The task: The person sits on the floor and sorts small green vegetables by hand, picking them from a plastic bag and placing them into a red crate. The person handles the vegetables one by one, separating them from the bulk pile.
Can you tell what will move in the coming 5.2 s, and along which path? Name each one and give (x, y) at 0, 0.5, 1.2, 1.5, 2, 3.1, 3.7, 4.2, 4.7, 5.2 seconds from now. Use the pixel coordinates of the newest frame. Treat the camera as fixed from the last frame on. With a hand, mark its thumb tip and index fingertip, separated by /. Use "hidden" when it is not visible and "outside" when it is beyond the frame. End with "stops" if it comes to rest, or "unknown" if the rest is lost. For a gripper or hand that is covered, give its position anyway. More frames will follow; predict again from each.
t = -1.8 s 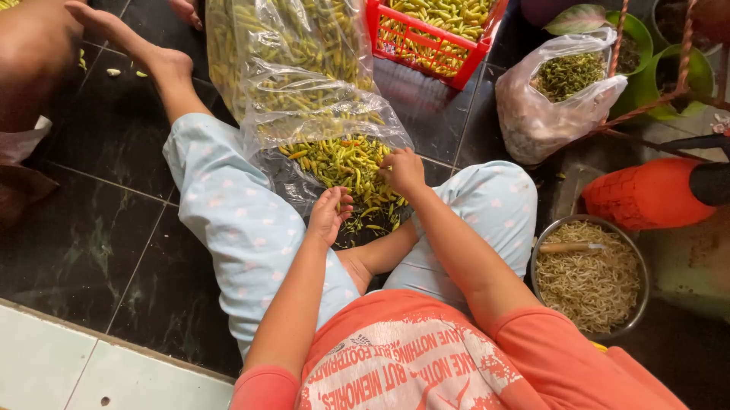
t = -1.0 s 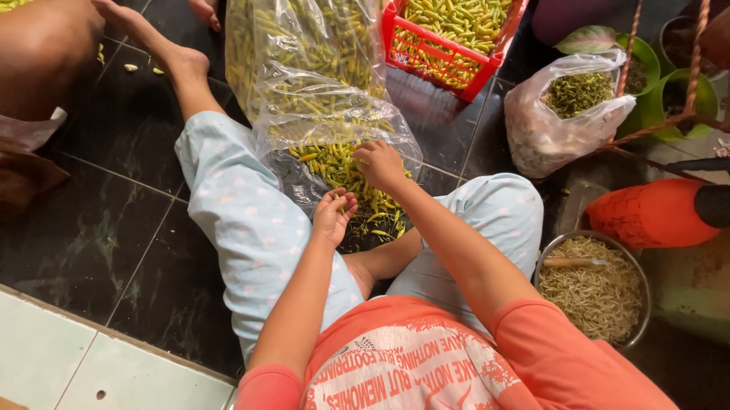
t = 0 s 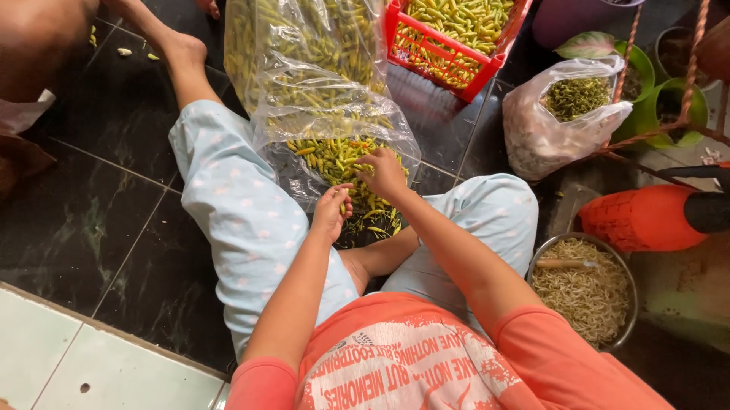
left hand: (346, 188)/(350, 186) (342, 183)/(339, 185) (324, 182)/(329, 188) (329, 183)/(328, 185) (358, 194)/(354, 190) (331, 186)/(328, 188) (364, 197)/(363, 197) (364, 198)/(362, 197) (339, 191)/(341, 189) (348, 187)/(345, 187)
right hand: (359, 174)/(357, 164) (342, 187)/(349, 183) (350, 152)/(347, 147) (344, 157)/(346, 153) (353, 191)/(356, 190) (344, 168)/(342, 169) (352, 198)/(354, 195) (359, 191)/(362, 198) (360, 173)/(364, 172) (350, 185)/(354, 188)

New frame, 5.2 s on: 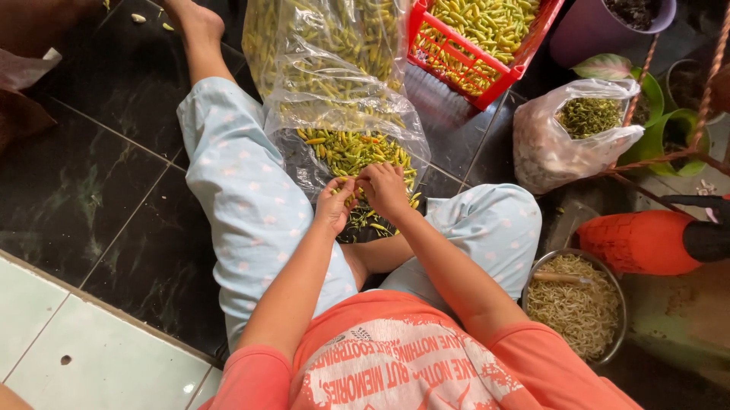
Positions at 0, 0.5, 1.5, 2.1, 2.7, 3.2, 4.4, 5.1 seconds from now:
handful of green chilies: (344, 196) (344, 195) (340, 193) (348, 202) (337, 188) (334, 188) (329, 179) (339, 196)
left hand: (354, 178)/(351, 178) (343, 180)/(348, 180) (343, 175)/(343, 178) (353, 182)/(353, 187) (349, 175)/(344, 176) (334, 175)/(331, 168) (326, 159)/(329, 167) (347, 175)/(344, 178)
right hand: (358, 176)/(362, 179) (370, 175)/(371, 172) (354, 179)/(358, 185) (356, 197)/(352, 196) (355, 178)/(354, 184) (360, 193)/(355, 191) (373, 189)/(374, 188) (351, 175)/(356, 174)

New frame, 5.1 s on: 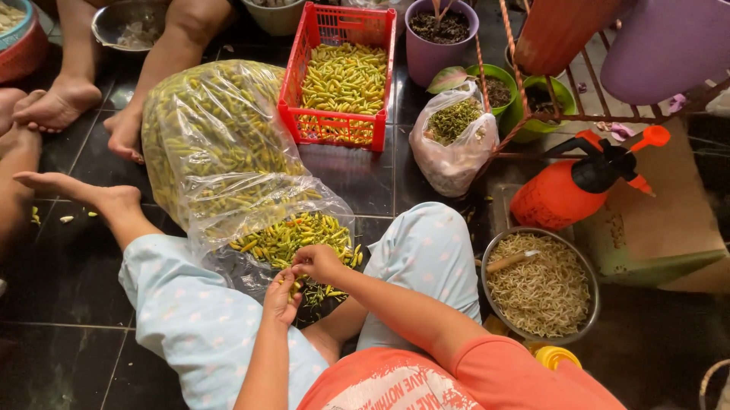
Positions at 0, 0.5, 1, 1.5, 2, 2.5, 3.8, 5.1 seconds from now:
left hand: (291, 268)/(291, 271) (286, 267)/(282, 267) (292, 264)/(288, 266) (279, 266)/(287, 268) (304, 265)/(306, 266) (309, 267)/(305, 267) (288, 263)/(294, 265) (285, 265)/(288, 261)
right hand: (290, 269)/(294, 266) (286, 271)/(291, 267) (296, 250)/(305, 250) (337, 255)/(339, 248) (297, 259)/(297, 257) (306, 247)/(305, 245) stops

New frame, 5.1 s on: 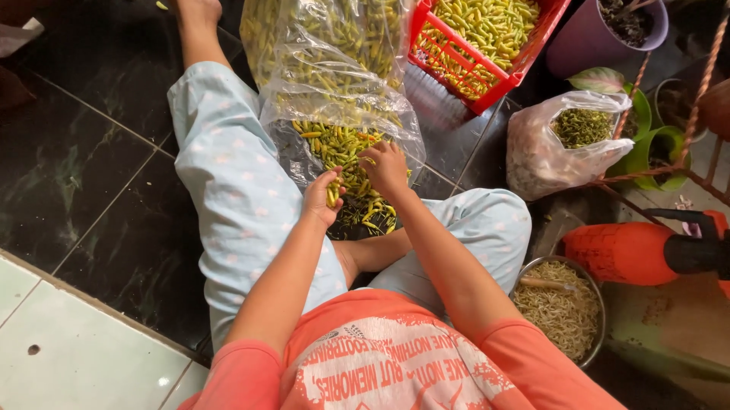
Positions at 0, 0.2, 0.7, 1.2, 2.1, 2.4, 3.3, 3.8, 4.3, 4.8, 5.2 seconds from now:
handful of green chilies: (333, 191) (334, 191) (338, 195) (328, 185) (341, 188) (339, 188) (374, 204) hidden hidden hidden hidden
left hand: (337, 170)/(339, 168) (335, 172)/(338, 167) (342, 172)/(342, 171) (325, 161)/(329, 164) (354, 176)/(353, 177) (351, 180)/(352, 178) (379, 213)/(391, 183) (294, 161)/(306, 150) (316, 170)/(324, 168) (352, 170)/(352, 171) (336, 166)/(340, 169)
right hand: (358, 163)/(361, 158) (356, 170)/(361, 162) (347, 179)/(353, 177) (367, 173)/(363, 167) (352, 166)/(355, 168) (362, 161)/(363, 161) (383, 170)/(375, 166) outside (347, 179)/(350, 178) (360, 177)/(363, 177) (381, 184)/(378, 172)

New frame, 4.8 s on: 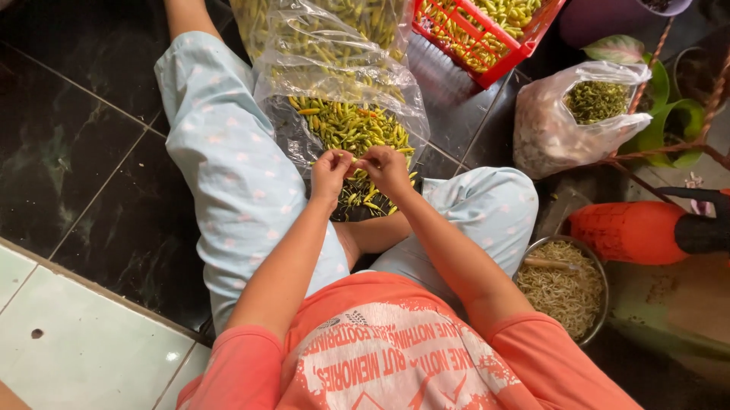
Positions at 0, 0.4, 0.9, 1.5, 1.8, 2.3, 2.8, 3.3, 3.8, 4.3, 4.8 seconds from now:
handful of green chilies: (346, 166) (339, 161) (338, 174) (334, 167) (316, 161) (318, 170) (318, 177) (332, 180) (331, 171) (331, 173) (337, 167)
left hand: (349, 153)/(349, 154) (332, 149)/(336, 152) (361, 167)/(352, 167) (341, 153)/(345, 153) (308, 143)/(308, 138) (316, 153)/(314, 151) (318, 159)/(318, 164) (341, 160)/(337, 164) (339, 162)/(335, 156) (339, 159)/(334, 157) (362, 160)/(354, 150)
right hand: (357, 160)/(360, 160) (379, 168)/(376, 155) (366, 186)/(366, 181) (361, 161)/(362, 168) (326, 183)/(328, 175) (326, 198)/(324, 183) (325, 173)/(324, 171) (337, 165)/(338, 167) (402, 145)/(402, 136) (390, 161)/(393, 155) (364, 154)/(366, 153)

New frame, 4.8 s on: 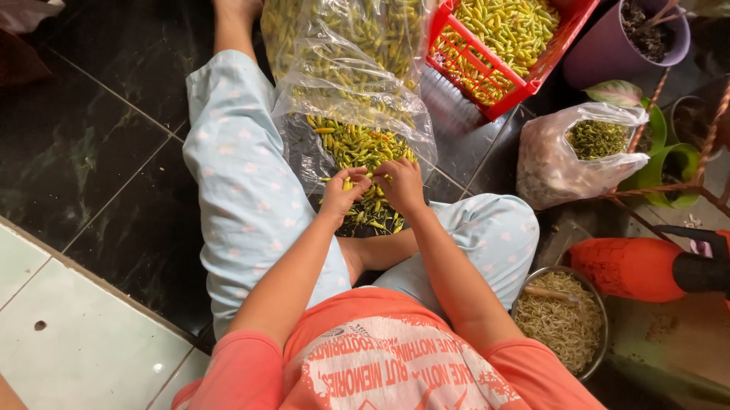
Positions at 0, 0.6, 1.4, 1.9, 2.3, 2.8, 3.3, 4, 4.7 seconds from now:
handful of green chilies: (348, 184) (352, 188) (353, 183) (357, 189) (349, 186) (331, 183) (353, 184) (337, 184) (350, 186)
left hand: (372, 180)/(365, 170) (356, 174)/(363, 172) (368, 176)/(368, 179) (369, 177)/(367, 176) (365, 184)/(365, 179) (329, 162)/(331, 163) (375, 178)/(367, 175) (336, 167)/(340, 165) (363, 171)/(360, 170)
right hand: (374, 174)/(376, 173) (370, 174)/(371, 175) (371, 178)/(370, 175) (372, 163)/(371, 161) (371, 167)/(371, 164) (345, 222)/(344, 214) (370, 170)/(370, 172) (357, 220)/(358, 214) (375, 171)/(376, 177)

